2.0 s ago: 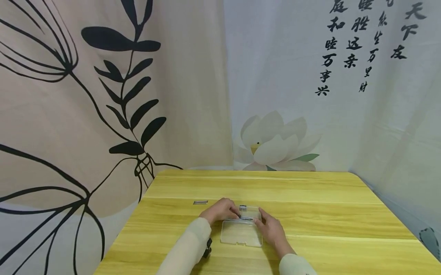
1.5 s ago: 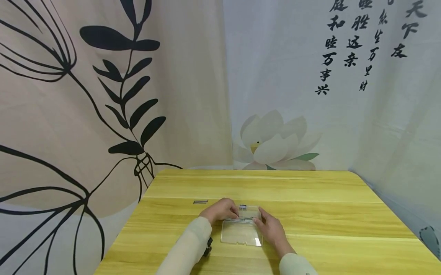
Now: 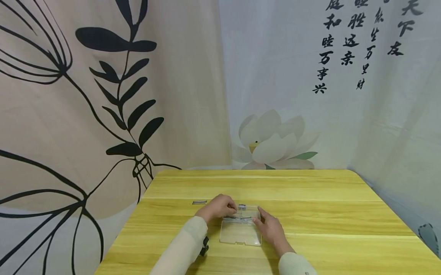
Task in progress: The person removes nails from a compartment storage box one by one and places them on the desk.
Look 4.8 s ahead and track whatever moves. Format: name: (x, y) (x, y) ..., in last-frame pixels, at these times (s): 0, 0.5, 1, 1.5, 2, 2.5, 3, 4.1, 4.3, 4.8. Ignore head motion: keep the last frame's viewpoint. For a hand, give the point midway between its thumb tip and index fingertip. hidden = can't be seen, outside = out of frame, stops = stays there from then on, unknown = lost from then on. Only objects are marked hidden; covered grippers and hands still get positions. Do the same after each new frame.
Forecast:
thin silver nail: hidden (231, 204) (213, 204) (199, 204) (199, 211) (198, 208) (200, 204) hidden hidden (199, 204)
left hand: (232, 212) (225, 204) (208, 204) (196, 207) (193, 212) (190, 209) (188, 205) (219, 202) (225, 205) (227, 212)

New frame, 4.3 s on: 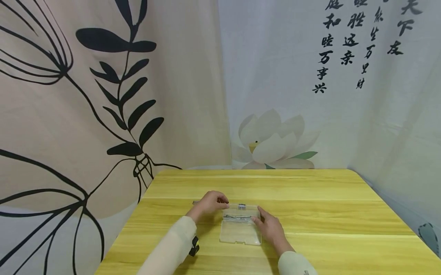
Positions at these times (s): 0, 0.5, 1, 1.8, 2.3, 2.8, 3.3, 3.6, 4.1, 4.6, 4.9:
thin silver nail: hidden hidden hidden hidden (237, 215) (235, 214) (229, 206) (222, 201) (205, 199) (198, 201) (198, 202)
left hand: (225, 205) (227, 212) (228, 214) (228, 216) (229, 215) (226, 211) (219, 204) (210, 199) (194, 199) (187, 204) (188, 205)

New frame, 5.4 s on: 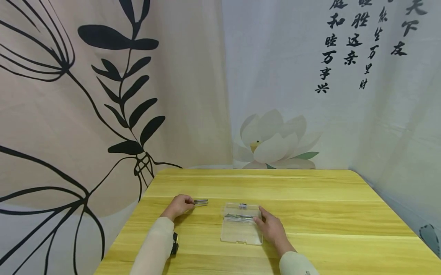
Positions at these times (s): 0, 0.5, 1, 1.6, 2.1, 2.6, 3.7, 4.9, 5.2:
left hand: (190, 206) (190, 204) (191, 201) (206, 196) (220, 200) (229, 208) (230, 213) stops

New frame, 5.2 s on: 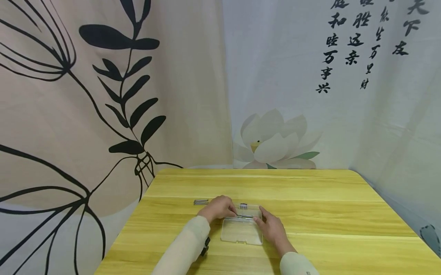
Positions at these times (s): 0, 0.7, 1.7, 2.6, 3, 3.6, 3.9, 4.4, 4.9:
thin silver nail: hidden (239, 215) (230, 202) (207, 199) (200, 200) (198, 205) stops
left hand: (232, 216) (230, 216) (220, 202) (200, 200) (193, 203) (192, 205) stops

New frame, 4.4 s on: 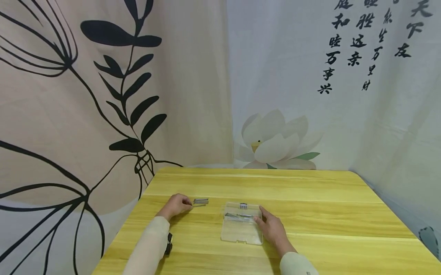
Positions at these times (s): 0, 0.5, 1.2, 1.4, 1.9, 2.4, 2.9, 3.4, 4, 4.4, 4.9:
left hand: (189, 207) (190, 205) (202, 197) (209, 197) (226, 204) (229, 210) (230, 213) (233, 214) stops

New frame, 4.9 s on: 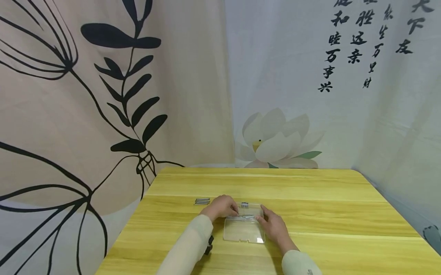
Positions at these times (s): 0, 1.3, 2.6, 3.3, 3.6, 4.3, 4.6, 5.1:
thin silver nail: hidden (234, 207) (216, 201) (201, 200) (199, 204) stops
left hand: (234, 215) (223, 204) (205, 199) (191, 202) stops

